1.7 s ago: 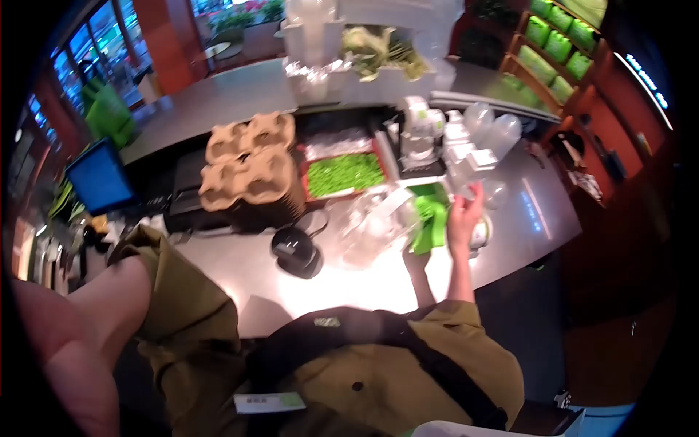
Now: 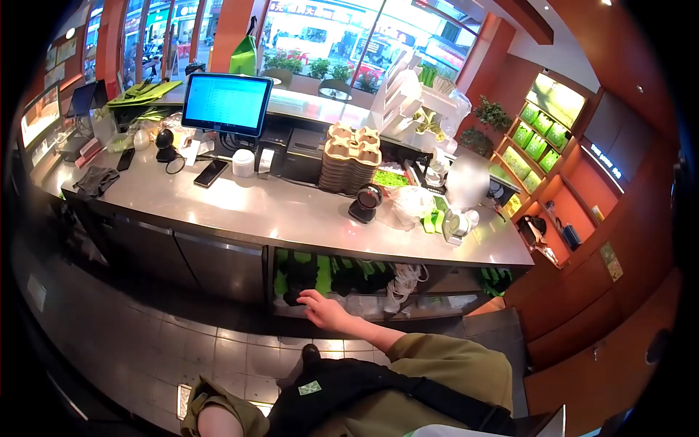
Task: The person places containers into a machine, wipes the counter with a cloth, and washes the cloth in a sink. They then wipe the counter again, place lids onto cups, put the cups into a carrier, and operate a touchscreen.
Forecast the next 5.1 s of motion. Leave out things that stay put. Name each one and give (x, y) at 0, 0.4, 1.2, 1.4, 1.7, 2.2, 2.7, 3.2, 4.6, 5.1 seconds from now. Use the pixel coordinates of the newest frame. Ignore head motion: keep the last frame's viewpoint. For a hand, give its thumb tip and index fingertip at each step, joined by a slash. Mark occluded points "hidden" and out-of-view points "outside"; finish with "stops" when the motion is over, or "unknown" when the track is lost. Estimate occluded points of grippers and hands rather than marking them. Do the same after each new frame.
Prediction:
stack of white cup lids: (244, 163) (244, 163) (245, 162) (246, 158) (242, 162) (336, 82) (391, 54) (418, 68) (418, 74) hidden

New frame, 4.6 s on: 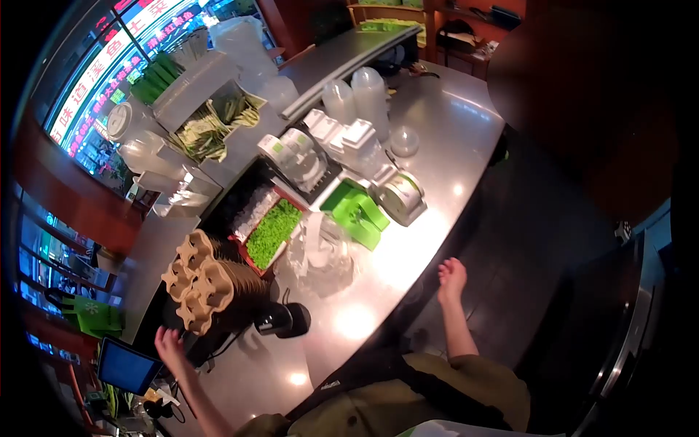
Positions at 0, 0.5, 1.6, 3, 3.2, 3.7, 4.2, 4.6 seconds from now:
left hand: (168, 333)/(162, 327) outside unknown
right hand: (456, 258)/(454, 254) (438, 369)/(435, 362) outside outside outside outside outside outside

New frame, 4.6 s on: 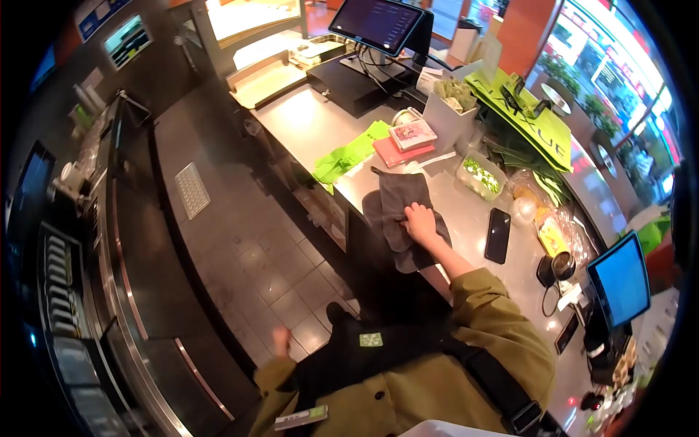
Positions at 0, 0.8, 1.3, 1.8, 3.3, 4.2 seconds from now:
dark grey cloth: (407, 216) (431, 218) (426, 205) stops
white paper-wrapped straw: (435, 161) (435, 161) (441, 147) (443, 168) (534, 429) (608, 417)
left hand: (282, 325)/(285, 328) (300, 304)/(300, 305) (297, 276)/(298, 278) (297, 304)/(299, 307) (549, 425)/(543, 431) (580, 401)/(579, 393)
right hand: (402, 226)/(407, 216) (410, 223)/(423, 211) (429, 152)/(433, 144) (447, 165)/(449, 164) (546, 433)/(548, 432) unknown

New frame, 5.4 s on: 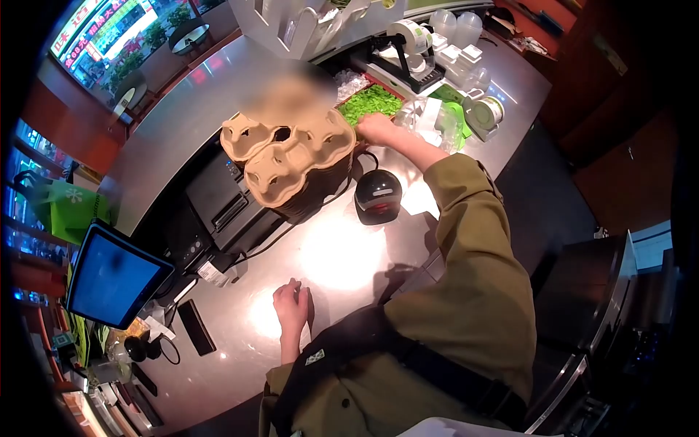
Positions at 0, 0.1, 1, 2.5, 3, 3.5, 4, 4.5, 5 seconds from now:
left hand: (305, 292)/(298, 284) (304, 292)/(298, 285) (306, 296)/(301, 290) (164, 389)/(162, 385) (163, 385)/(159, 382) stops
right hand: (366, 136)/(365, 132) (366, 137)/(365, 133) (449, 118)/(450, 119) (123, 332)/(110, 318) (122, 329)/(108, 316) (94, 328)/(81, 318) (72, 315)/(65, 293) (76, 314)/(63, 295) (101, 327)/(89, 322)

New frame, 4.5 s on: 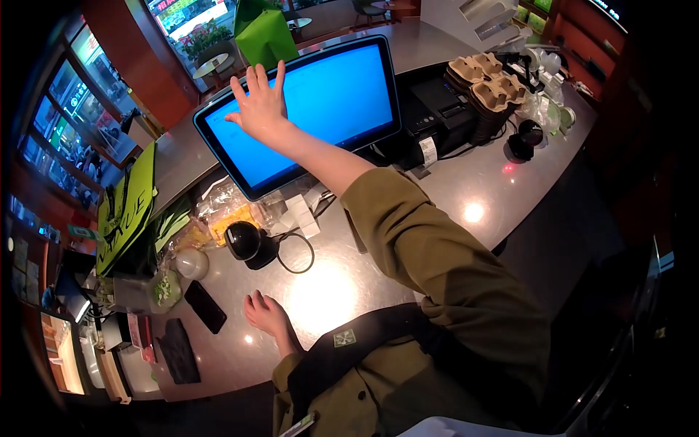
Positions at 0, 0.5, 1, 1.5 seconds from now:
black smartphone: (205, 307) (205, 307) (205, 307) (197, 296)
left hand: (265, 299)/(257, 294) (264, 299)/(256, 294) (261, 301)/(253, 296) (209, 297)/(195, 304)
right hand: (227, 116)/(237, 77) (283, 138)/(277, 116) (260, 152)/(262, 143) (343, 270)/(337, 266)

